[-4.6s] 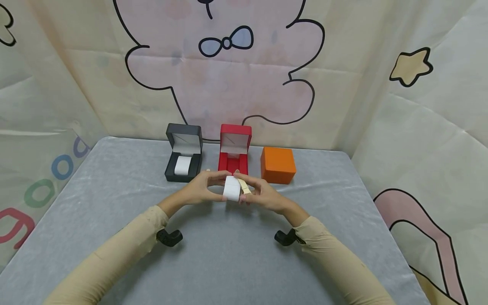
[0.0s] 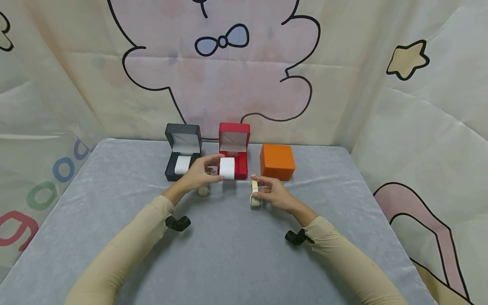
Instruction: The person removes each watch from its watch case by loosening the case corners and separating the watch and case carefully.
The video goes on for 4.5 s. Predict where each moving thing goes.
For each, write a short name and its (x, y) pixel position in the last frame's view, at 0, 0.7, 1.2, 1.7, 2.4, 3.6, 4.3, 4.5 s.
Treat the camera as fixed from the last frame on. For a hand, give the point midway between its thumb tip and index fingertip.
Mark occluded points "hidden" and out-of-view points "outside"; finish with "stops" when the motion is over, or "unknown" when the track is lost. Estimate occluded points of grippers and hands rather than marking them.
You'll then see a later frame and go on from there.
left hand: (227, 167) (229, 163) (230, 161) stops

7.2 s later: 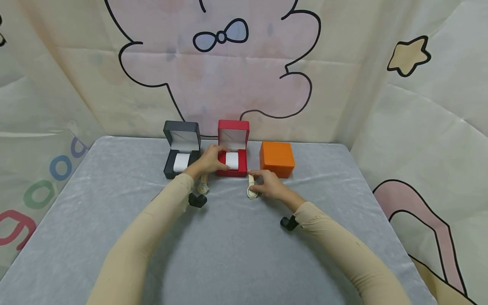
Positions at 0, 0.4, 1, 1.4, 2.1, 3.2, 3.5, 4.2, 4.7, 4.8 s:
left hand: (233, 160) (232, 160) (230, 158) (230, 154) (237, 152) (262, 156) (266, 157) (276, 158) (277, 154) (278, 154)
right hand: (251, 181) (251, 182) (254, 180) (258, 177) (264, 175) (297, 156) (299, 158) (293, 164) stops

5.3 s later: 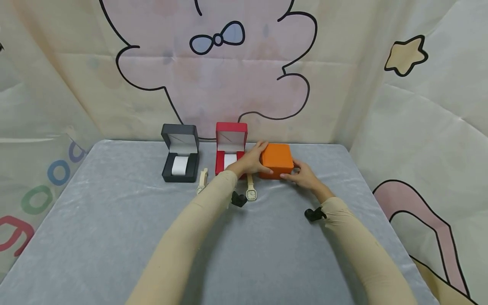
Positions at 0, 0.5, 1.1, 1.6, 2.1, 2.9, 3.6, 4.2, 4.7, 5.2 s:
left hand: (275, 156) (276, 157) (276, 156) (276, 156) (277, 154) (276, 150) (276, 146) (276, 140) (276, 134) (273, 131)

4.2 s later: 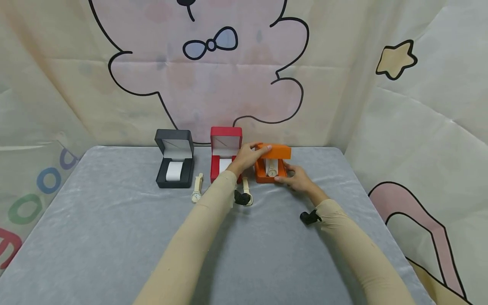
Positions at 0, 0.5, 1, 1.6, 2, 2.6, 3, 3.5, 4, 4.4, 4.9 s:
left hand: (270, 144) (270, 137) (267, 134) (261, 137) (261, 137) (261, 142) (262, 146) (268, 155) (274, 164) stops

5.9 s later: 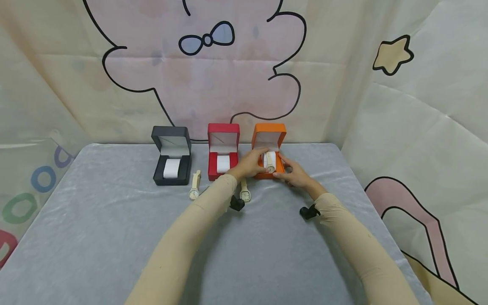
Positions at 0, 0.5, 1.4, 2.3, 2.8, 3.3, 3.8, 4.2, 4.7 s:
watch on white cushion: (269, 162) (270, 160) (268, 153) (267, 162) (267, 167) (265, 171) (264, 174) (267, 178) (269, 182)
left hand: (273, 160) (274, 159) (271, 149) (271, 158) (269, 162) (266, 166) (265, 170) (267, 174) (270, 179)
right hand: (279, 163) (280, 163) (280, 163) (279, 163) (280, 163) (285, 162) (284, 164) (276, 174) (271, 184)

